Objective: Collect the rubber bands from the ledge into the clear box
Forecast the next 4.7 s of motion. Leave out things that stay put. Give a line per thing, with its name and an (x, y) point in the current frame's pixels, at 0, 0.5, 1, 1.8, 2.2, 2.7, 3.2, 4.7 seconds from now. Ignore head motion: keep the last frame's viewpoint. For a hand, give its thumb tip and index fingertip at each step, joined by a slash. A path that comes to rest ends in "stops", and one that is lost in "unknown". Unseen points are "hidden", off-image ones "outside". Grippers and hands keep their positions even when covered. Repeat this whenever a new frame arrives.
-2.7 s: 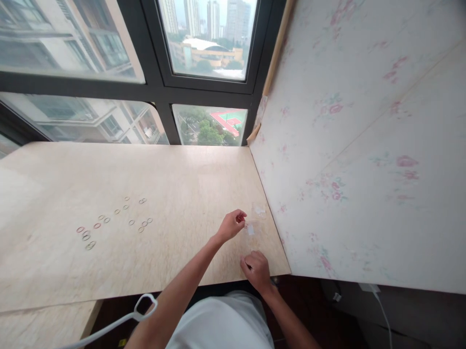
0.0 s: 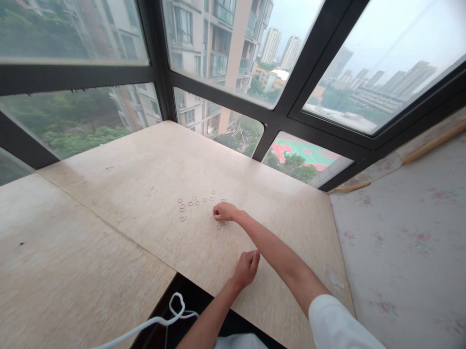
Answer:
green rubber band: (214, 215) (230, 215) (260, 241) (340, 309) hidden hidden hidden hidden
left hand: (258, 252)/(252, 264) (260, 251)/(253, 263) (262, 257)/(254, 267) (264, 259)/(256, 269) (265, 259)/(257, 269) (265, 259)/(257, 269) (261, 255)/(255, 268) (179, 216)/(175, 218)
right hand: (218, 217)/(217, 218) (232, 216)/(231, 216) (262, 240)/(262, 238) (346, 310)/(341, 305) (355, 310)/(349, 303) (354, 306)/(346, 298) (334, 329)/(327, 321) (323, 328)/(319, 322)

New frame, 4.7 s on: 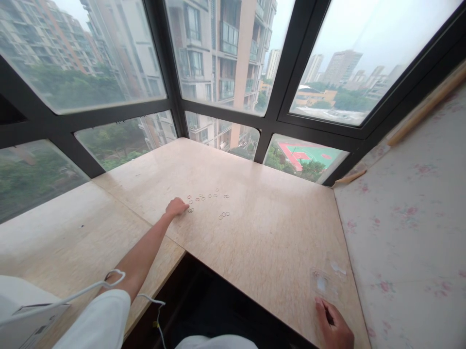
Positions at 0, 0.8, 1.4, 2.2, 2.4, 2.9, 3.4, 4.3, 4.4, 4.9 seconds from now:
dark rubber band: (188, 207) (263, 219) (330, 275) hidden hidden hidden hidden hidden hidden hidden
gray-green rubber band: (227, 213) (227, 213) (227, 213) (227, 213) (227, 213) (227, 213) (228, 215) (289, 255) (304, 263) (337, 276)
left hand: (188, 208)/(185, 209) (263, 217)/(259, 216) (326, 274)/(329, 272) (273, 257)/(273, 256) (266, 260)/(267, 260) (262, 270)/(261, 269) (259, 272)/(259, 270) (259, 268)/(261, 267) stops
right hand: (317, 304)/(317, 304) (319, 301)/(315, 299) (324, 300)/(315, 301) (322, 301)/(314, 301) (315, 297)/(309, 298) (246, 229)/(244, 229) (231, 219)/(230, 218) (292, 252)/(290, 258) (310, 262)/(304, 265) (343, 281)/(338, 274)

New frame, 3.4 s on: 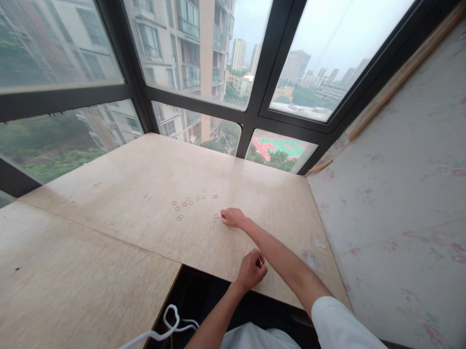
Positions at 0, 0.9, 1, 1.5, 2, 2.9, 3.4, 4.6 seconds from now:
gray-green rubber band: (221, 216) (287, 244) (300, 249) (323, 252) hidden hidden hidden hidden
green rubber band: (191, 202) (191, 202) (191, 202) (191, 202) (191, 202) (191, 202) hidden (208, 213)
left hand: (262, 266)/(262, 265) (262, 263)/(264, 262) (262, 263)/(264, 262) (263, 262)/(264, 262) (262, 262)/(264, 261) (178, 216)/(178, 212) (191, 204)/(192, 206) (208, 213)/(207, 213)
right hand: (225, 220)/(224, 219) (290, 242)/(288, 247) (305, 247)/(299, 251) (329, 256)/(323, 251) (321, 273)/(314, 268) (303, 276)/(299, 272) stops

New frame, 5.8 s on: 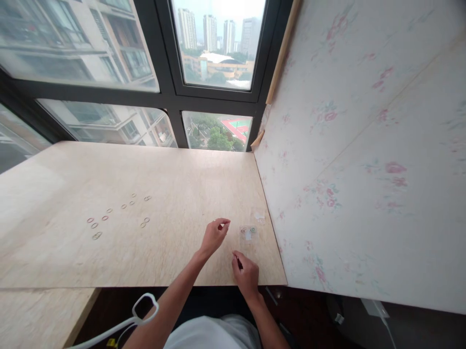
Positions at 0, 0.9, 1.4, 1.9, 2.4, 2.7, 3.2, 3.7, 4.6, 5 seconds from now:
green rubber band: (148, 198) (148, 198) (149, 201) (158, 216) (217, 220) (246, 226) (249, 231) hidden hidden hidden
left hand: (228, 224)/(231, 223) (190, 245)/(195, 244) (189, 248)/(194, 246) (189, 247)/(194, 244) (189, 245)/(194, 243) (190, 243)/(195, 242) (191, 242)/(195, 241) (129, 240)/(133, 237) (90, 242)/(93, 244) (97, 233)/(100, 236)
right hand: (236, 257)/(231, 252) (151, 213)/(151, 211) (148, 205)/(150, 202) (158, 217)/(158, 216) (213, 219)/(219, 223) (246, 226)/(249, 226) (255, 228)/(256, 224) (235, 254)/(236, 249) stops

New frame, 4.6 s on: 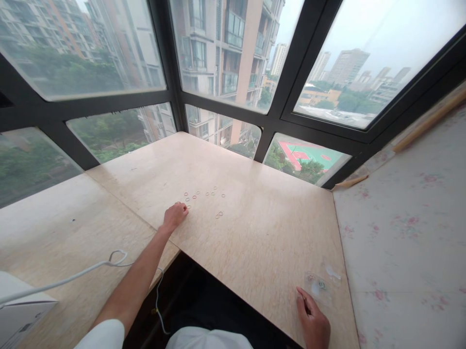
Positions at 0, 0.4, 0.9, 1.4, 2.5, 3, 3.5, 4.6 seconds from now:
green rubber band: (187, 209) (195, 208) (275, 235) (324, 283) hidden hidden hidden hidden
yellow rubber band: (213, 193) (213, 193) (213, 193) (213, 193) (213, 193) (213, 193) (213, 197) (322, 279)
left hand: (186, 209)/(186, 212) (197, 207)/(196, 209) (278, 235)/(274, 238) (325, 281)/(325, 283) (261, 249)/(263, 251) (254, 252)/(254, 256) (253, 252)/(253, 257) (258, 246)/(259, 249)
right hand: (299, 297)/(298, 291) (300, 296)/(297, 290) (303, 295)/(296, 287) (307, 295)/(299, 285) (281, 271)/(276, 265) (214, 200)/(213, 195) (214, 201)/(215, 201) (320, 276)/(322, 280)

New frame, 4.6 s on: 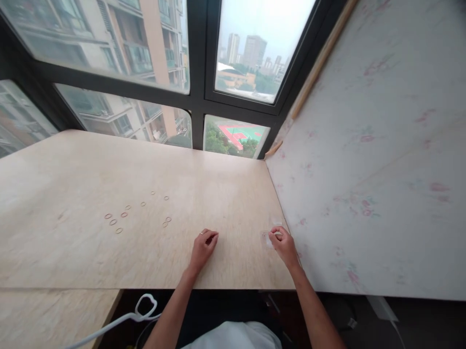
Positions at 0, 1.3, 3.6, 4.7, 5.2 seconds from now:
yellow rubber band: (165, 225) (165, 225) (158, 238) (266, 239) hidden
left hand: (216, 235)/(218, 237) (215, 233)/(217, 234) (156, 239)/(155, 240) (265, 240)/(267, 240) (231, 235)/(232, 236)
right hand: (268, 233)/(271, 235) (257, 253)/(256, 252) (259, 255)/(260, 251) (267, 250)/(265, 249) (267, 252)/(265, 250)

